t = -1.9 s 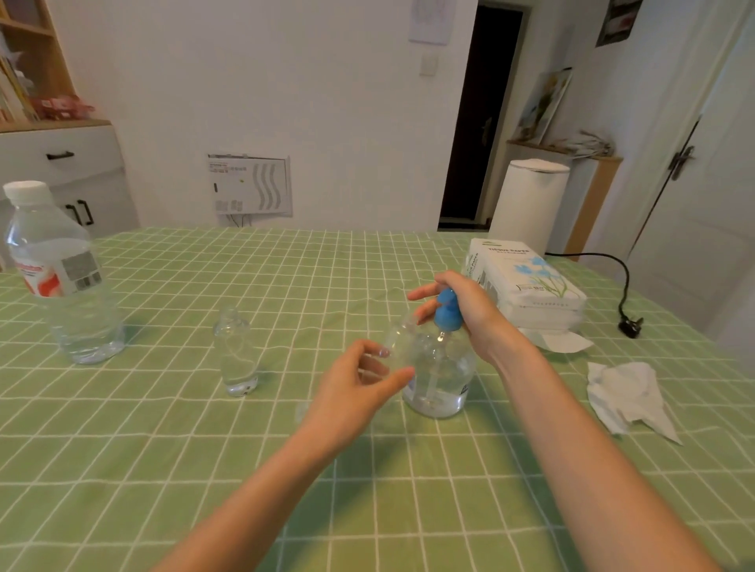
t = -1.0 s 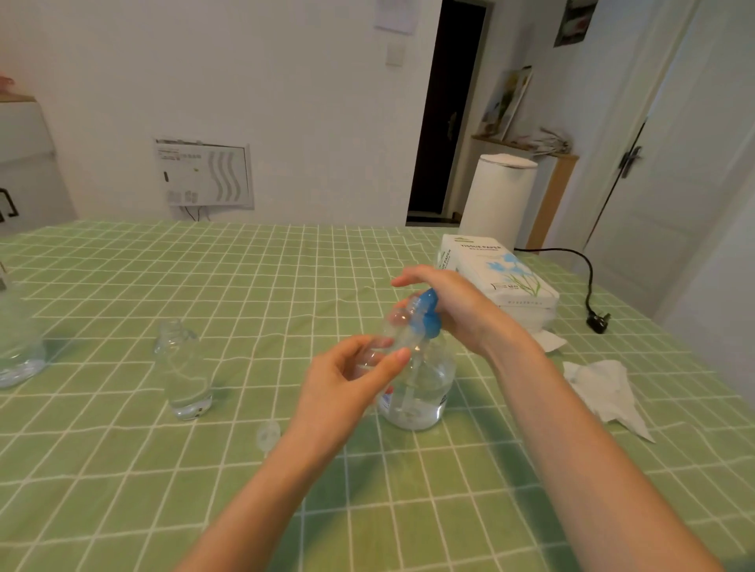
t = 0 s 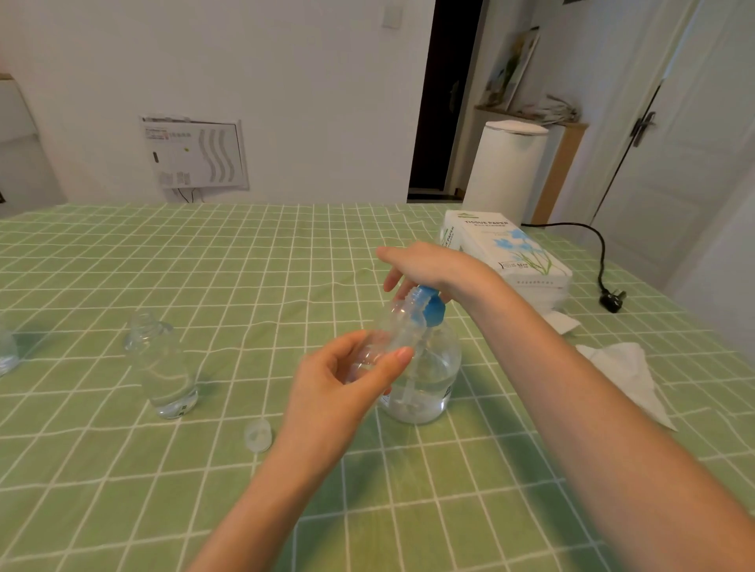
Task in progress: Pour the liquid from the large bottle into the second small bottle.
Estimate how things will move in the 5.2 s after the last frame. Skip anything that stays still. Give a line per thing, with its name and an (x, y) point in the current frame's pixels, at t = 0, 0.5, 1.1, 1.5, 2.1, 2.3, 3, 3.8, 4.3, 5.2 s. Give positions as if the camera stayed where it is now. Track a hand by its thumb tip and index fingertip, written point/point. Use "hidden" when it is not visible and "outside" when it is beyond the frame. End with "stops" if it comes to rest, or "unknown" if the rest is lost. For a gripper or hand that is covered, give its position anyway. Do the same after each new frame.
right hand: (378, 247)/(383, 288) (377, 237)/(384, 275) (376, 244)/(383, 280) (374, 246)/(381, 283) (370, 242)/(378, 273) (372, 245)/(380, 280) (379, 244)/(385, 270) (380, 247)/(387, 265) (373, 266)/(386, 272) (380, 266)/(387, 269)

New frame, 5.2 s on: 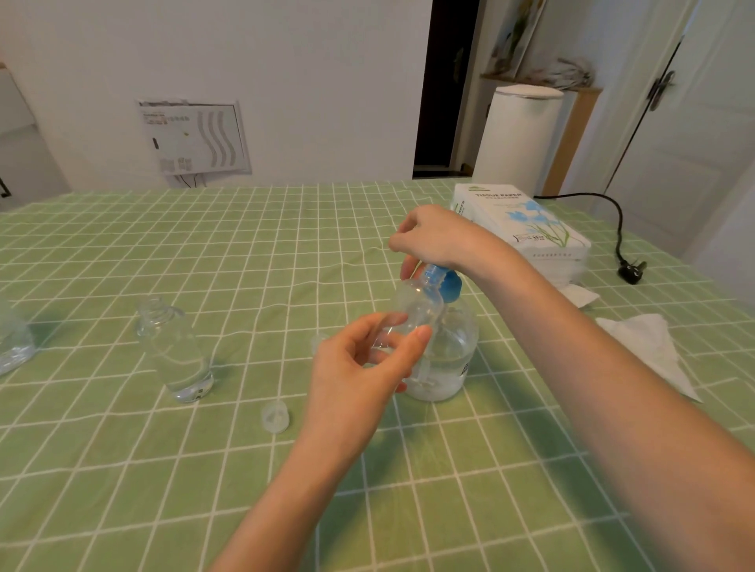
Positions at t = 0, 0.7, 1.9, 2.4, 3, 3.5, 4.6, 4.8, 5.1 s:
right hand: (390, 243)/(398, 245) (387, 248)/(396, 251) (390, 230)/(397, 234) (395, 230)/(400, 237) (388, 223)/(385, 246) (394, 251)/(382, 274) (387, 251)/(380, 272) (386, 236)/(384, 259) (384, 244)/(379, 259)

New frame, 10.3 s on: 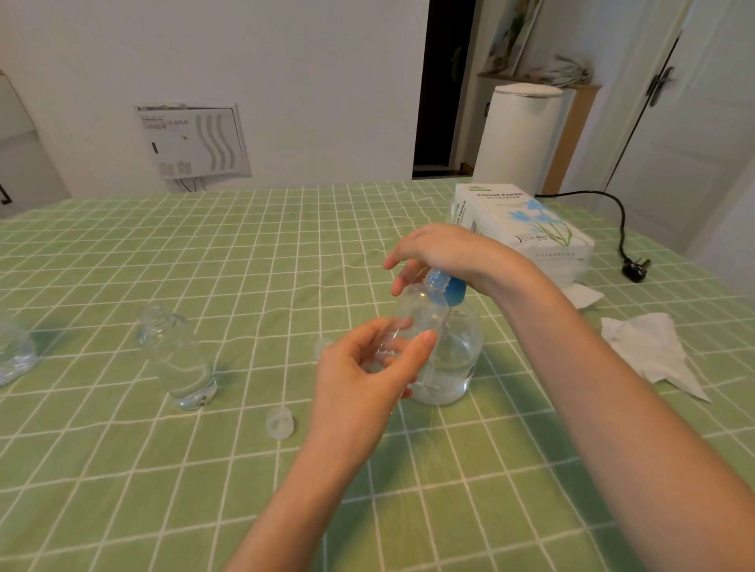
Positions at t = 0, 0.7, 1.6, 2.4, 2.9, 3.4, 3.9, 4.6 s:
right hand: (391, 255)/(380, 270) (389, 250)/(383, 263) (390, 252)/(381, 262) (391, 250)/(383, 266) (392, 230)/(390, 250) (387, 209)/(391, 258) (388, 219)/(392, 267) (388, 218)/(393, 259)

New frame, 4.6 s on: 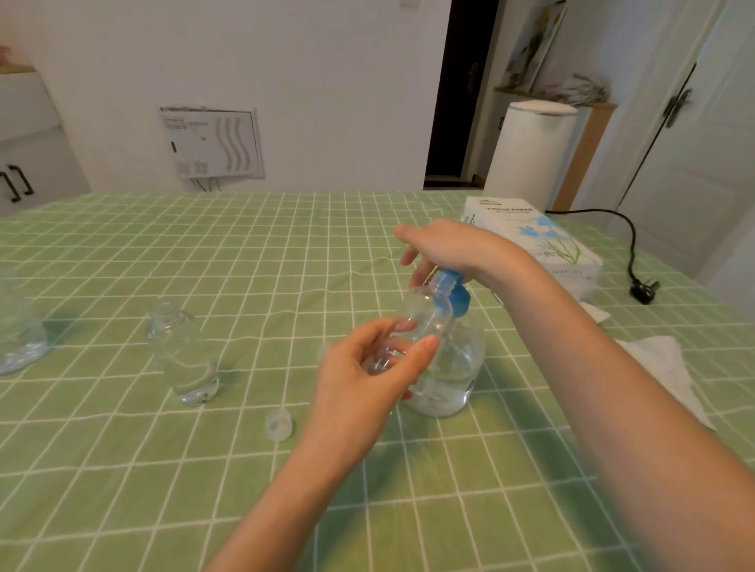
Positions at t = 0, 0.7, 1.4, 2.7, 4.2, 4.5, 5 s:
right hand: (396, 227)/(399, 268) (394, 235)/(397, 272) (395, 237)/(397, 276) (389, 230)/(395, 266) (390, 241)/(395, 275) stops

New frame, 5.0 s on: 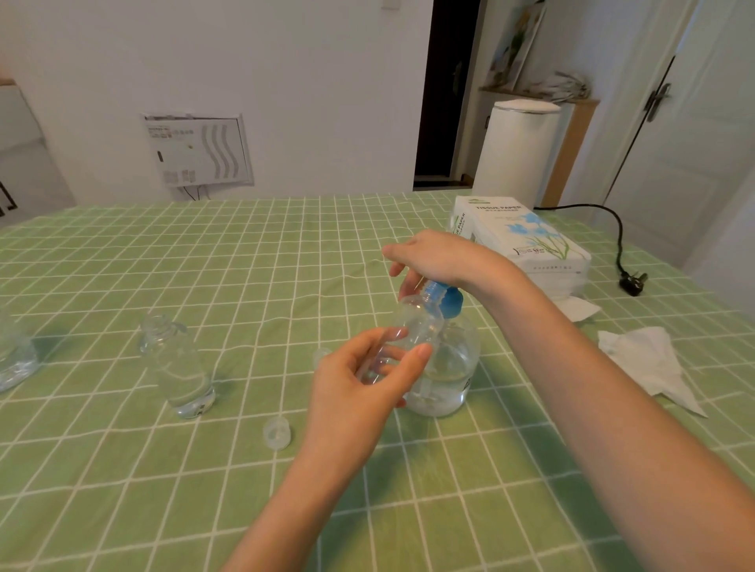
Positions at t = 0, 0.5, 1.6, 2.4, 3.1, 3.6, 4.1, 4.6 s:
right hand: (382, 248)/(388, 277) (389, 251)/(388, 271) (386, 257)/(385, 280) (385, 256)/(385, 279) (386, 250)/(384, 274) (386, 245)/(387, 266) (388, 271)/(389, 276) (388, 258)/(394, 268)

